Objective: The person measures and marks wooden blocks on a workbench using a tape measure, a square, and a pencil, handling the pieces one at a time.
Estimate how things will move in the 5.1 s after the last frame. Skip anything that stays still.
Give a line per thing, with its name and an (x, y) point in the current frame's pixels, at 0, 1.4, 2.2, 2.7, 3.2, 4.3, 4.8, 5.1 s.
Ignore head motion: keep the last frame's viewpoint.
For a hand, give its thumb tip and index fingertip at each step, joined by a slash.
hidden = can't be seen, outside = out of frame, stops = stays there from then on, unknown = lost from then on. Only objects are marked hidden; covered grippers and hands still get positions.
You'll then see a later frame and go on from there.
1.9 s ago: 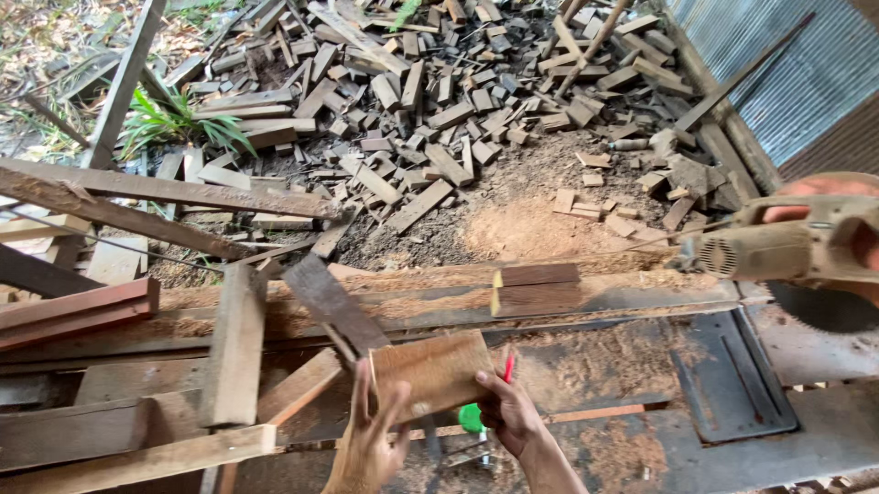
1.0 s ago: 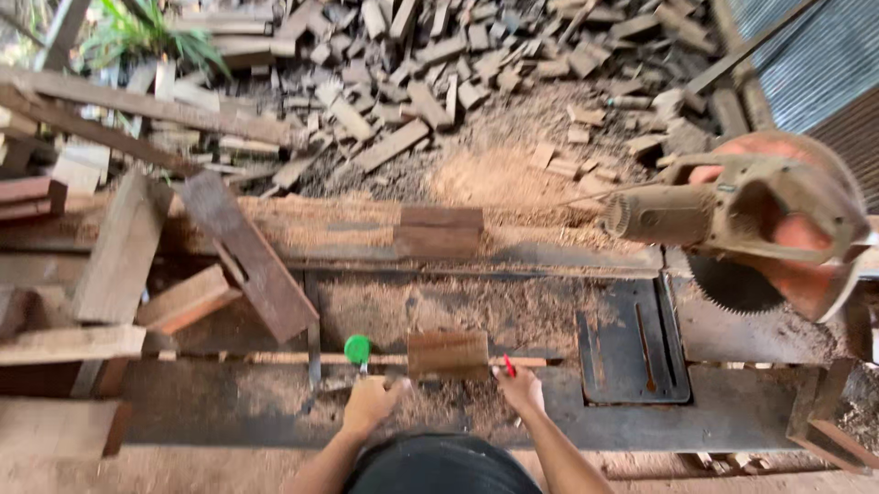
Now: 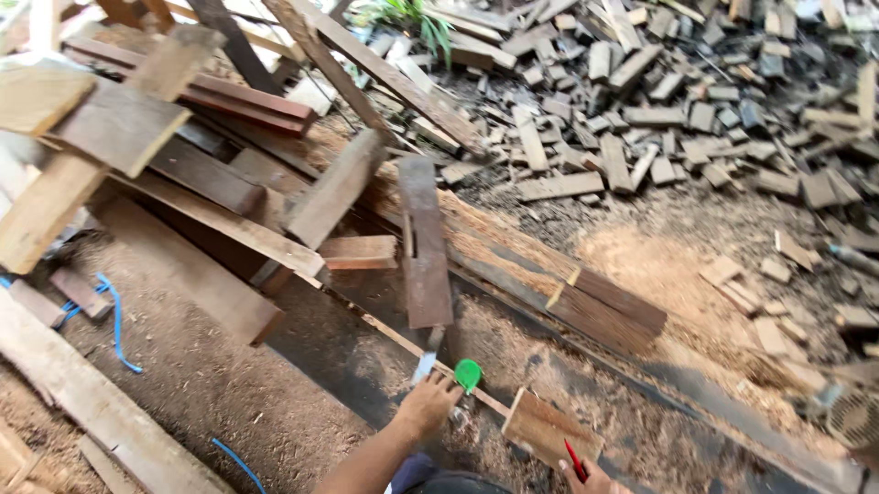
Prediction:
red pencil: (575, 461) (452, 333) (281, 245) (314, 270) (357, 303) outside outside outside
wide tan wooden board: (38, 99) (38, 99) (38, 99) (38, 99) (13, 21) (395, 430) outside outside
metal try square: (431, 351) hidden hidden hidden hidden (474, 391) stops
left hand: (446, 404)/(457, 390) (379, 347)/(378, 345) (187, 212)/(191, 236) (178, 134)/(196, 148) (130, 144)/(145, 135) (415, 363)/(432, 320) (445, 423)/(432, 410) (571, 390)/(580, 341)
right hand: (550, 447)/(568, 462) (429, 317)/(439, 333) (282, 258)/(291, 238) (313, 279)/(333, 271) (341, 288)/(363, 283) (449, 492)/(437, 492) outside outside

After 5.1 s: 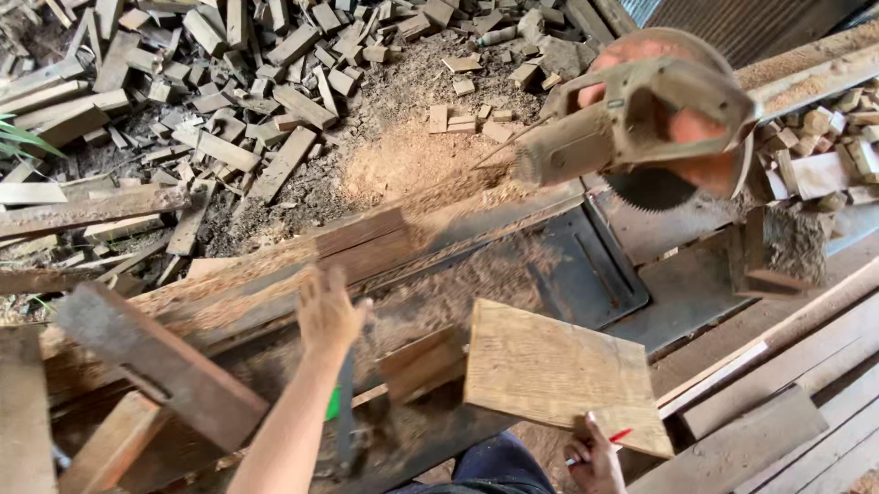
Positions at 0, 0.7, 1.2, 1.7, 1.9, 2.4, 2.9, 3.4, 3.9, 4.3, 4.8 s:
red pencil: (615, 438) (603, 354) (569, 344) (546, 317) (537, 316) (534, 306) (534, 308) (534, 309) (609, 317) (613, 341) (591, 330)
wide tan wooden board: (560, 375) (553, 302) (509, 320) (474, 315) (466, 316) (467, 299) (467, 302) (459, 309) (536, 291) (563, 299) (564, 288)
dark reddish block with holes: (367, 257) (416, 322) (394, 341) (373, 347) (373, 344) (373, 342) (373, 340) (373, 339) (416, 329) (447, 291) (471, 282)
left hand: (370, 310)/(338, 273) (425, 359)/(393, 362) (406, 363)/(388, 349) (397, 344)/(370, 340) (392, 346)/(368, 341) (393, 347)/(366, 341) (395, 345)/(366, 341) (397, 333)/(376, 335) (453, 344)/(384, 354) (465, 297)/(407, 297) (468, 265)/(422, 280)
right hand: (590, 411)/(589, 421) (576, 342)/(582, 354) (540, 336)/(546, 344) (519, 319)/(528, 323) (511, 318)/(515, 320) (510, 310)/(511, 311) (511, 308)/(511, 309) (513, 305)/(515, 311) (583, 299)/(575, 301) (588, 321)/(579, 327) (571, 318)/(563, 326)

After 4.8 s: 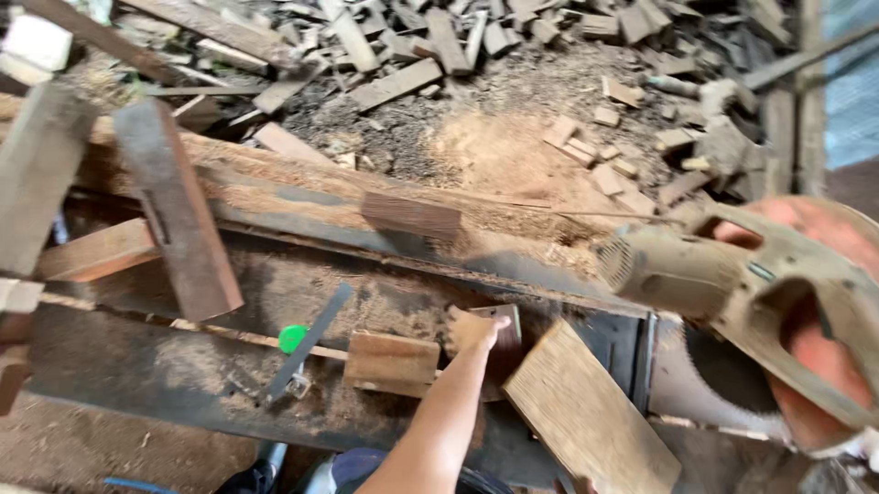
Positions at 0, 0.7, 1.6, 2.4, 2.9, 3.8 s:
red pencil: (588, 472) (567, 434) (430, 368) (429, 417) (470, 394) (522, 380)
short brown wooden block: (391, 364) (391, 364) (412, 358) (407, 403) (423, 388) (447, 344)
dark reddish block with holes: (500, 346) (501, 387) (202, 383) (148, 395) stops
thick orange-brown wooden block: (99, 251) (99, 251) (99, 251) (34, 274) (364, 392) (427, 395)
left hand: (507, 323)/(454, 306) (495, 379)/(464, 344) (214, 411)/(208, 424) (61, 300)/(17, 263) (356, 375)/(356, 347) (435, 375)/(392, 340)
right hand: (574, 443)/(559, 442) (560, 405)/(544, 402) (404, 387)/(452, 347) (383, 435)/(462, 423) (448, 391)/(454, 403) (505, 380)/(510, 371)

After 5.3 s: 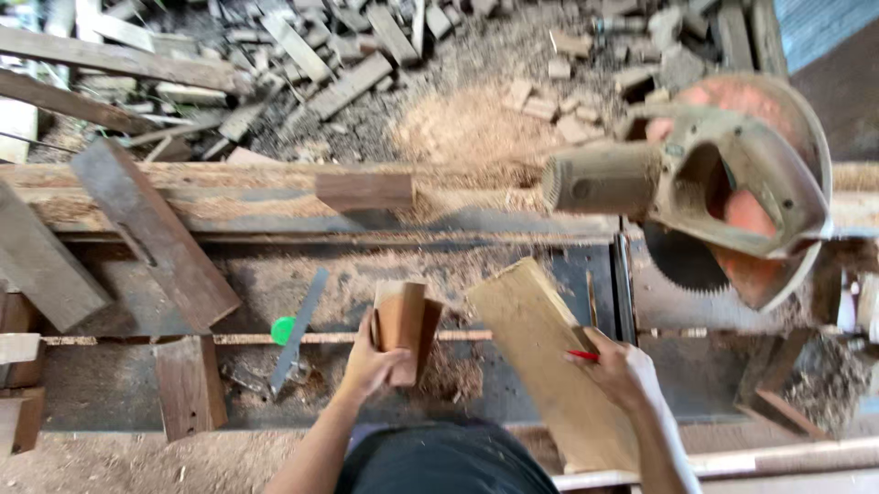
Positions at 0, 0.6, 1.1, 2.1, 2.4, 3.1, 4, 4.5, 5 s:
red pencil: (582, 357) (458, 272) (449, 271) (538, 341) (537, 344) (537, 357) (446, 302) (502, 310) (551, 316)
short brown wooden block: (430, 329) hidden hidden hidden hidden hidden (440, 305) (457, 306) (534, 335)
wide tan wooden board: (556, 364) (448, 339) (443, 320) (446, 315) (447, 322) (448, 331) (237, 258) (350, 280) (348, 278)
thick orange-brown wooden block: (398, 329) hidden hidden hidden hidden hidden (389, 290) stops
left hand: (410, 352)/(368, 305) (359, 299)/(352, 287) (350, 287)/(343, 280) (353, 293)/(353, 297) (348, 294)/(353, 296) (353, 297)/(342, 304) (198, 352)/(223, 340) (241, 356)/(267, 361) (258, 340)/(278, 342)
right hand: (569, 357)/(585, 326) (441, 283)/(444, 273) (431, 280)/(451, 291) (511, 340)/(526, 356) (515, 347)/(542, 369) (514, 356)/(540, 378) (427, 305)/(488, 272) (449, 263)/(466, 280) (538, 331)/(548, 317)

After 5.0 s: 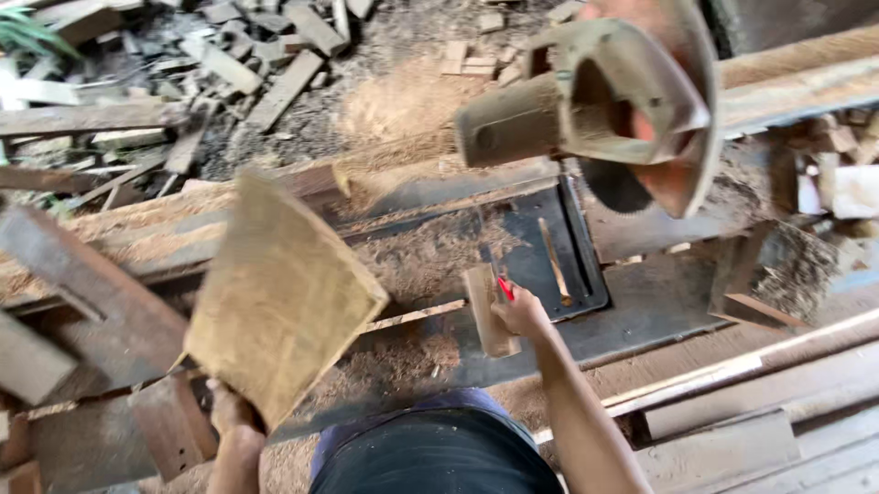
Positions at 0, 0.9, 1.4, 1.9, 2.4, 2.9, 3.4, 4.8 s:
red pencil: (505, 288) (572, 323) (480, 285) (491, 280) (488, 279) (480, 302) (469, 324) (476, 307)
short brown wooden block: (490, 310) (530, 320) (447, 289) (460, 289) (457, 272) (444, 304) (444, 309) (435, 317)
wide tan wooden board: (279, 299) (474, 298) stops
thick orange-brown wooden block: (323, 301) (323, 301) (314, 285) (423, 332) (440, 295) (432, 333) (435, 341) (436, 347)
left hand: (212, 378)/(240, 374) (386, 302)/(356, 289) (338, 319)/(327, 295) (421, 352)/(411, 311) (454, 323)/(418, 253) (436, 357)/(398, 289) (420, 351)/(419, 283) (404, 302)/(440, 310)
right hand: (494, 305)/(504, 289) (541, 323)/(552, 307) (457, 304)/(467, 273) (475, 306)/(479, 274) (469, 317)/(480, 262) (453, 314)/(467, 291) (451, 372)/(472, 282) (463, 318)/(464, 301)

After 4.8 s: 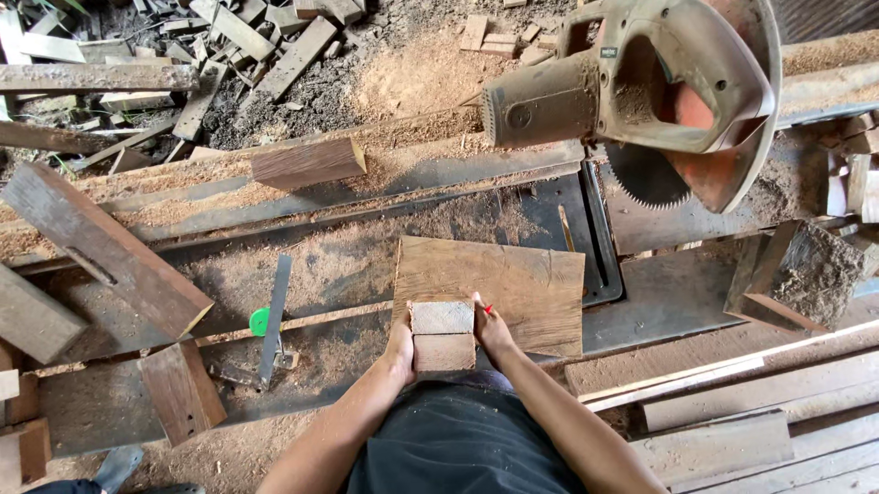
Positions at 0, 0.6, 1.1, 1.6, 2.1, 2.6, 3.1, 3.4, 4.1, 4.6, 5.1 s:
red pencil: (486, 310) hidden hidden (446, 438) hidden hidden hidden outside (429, 291) (462, 254) hidden
short brown wooden block: (442, 318) (438, 322) (459, 356) (350, 448) outside outside outside outside (412, 325) (435, 278) (455, 275)
thick orange-brown wooden block: (444, 353) (435, 357) (437, 304) (301, 403) outside outside outside outside (354, 325) (386, 310) (386, 310)
left hand: (412, 301)/(449, 312) (418, 286)/(452, 314) (418, 407)/(373, 290) outside/(297, 396) outside outside outside outside (365, 311)/(360, 303) (310, 342)/(303, 359) (269, 326)/(253, 337)
right hand: (472, 322)/(473, 303) (476, 300)/(461, 346) (481, 388)/(488, 286) (401, 489)/(419, 329) outside outside outside outside/(359, 465) (413, 312)/(411, 303) (444, 269)/(466, 244) (442, 270)/(467, 251)

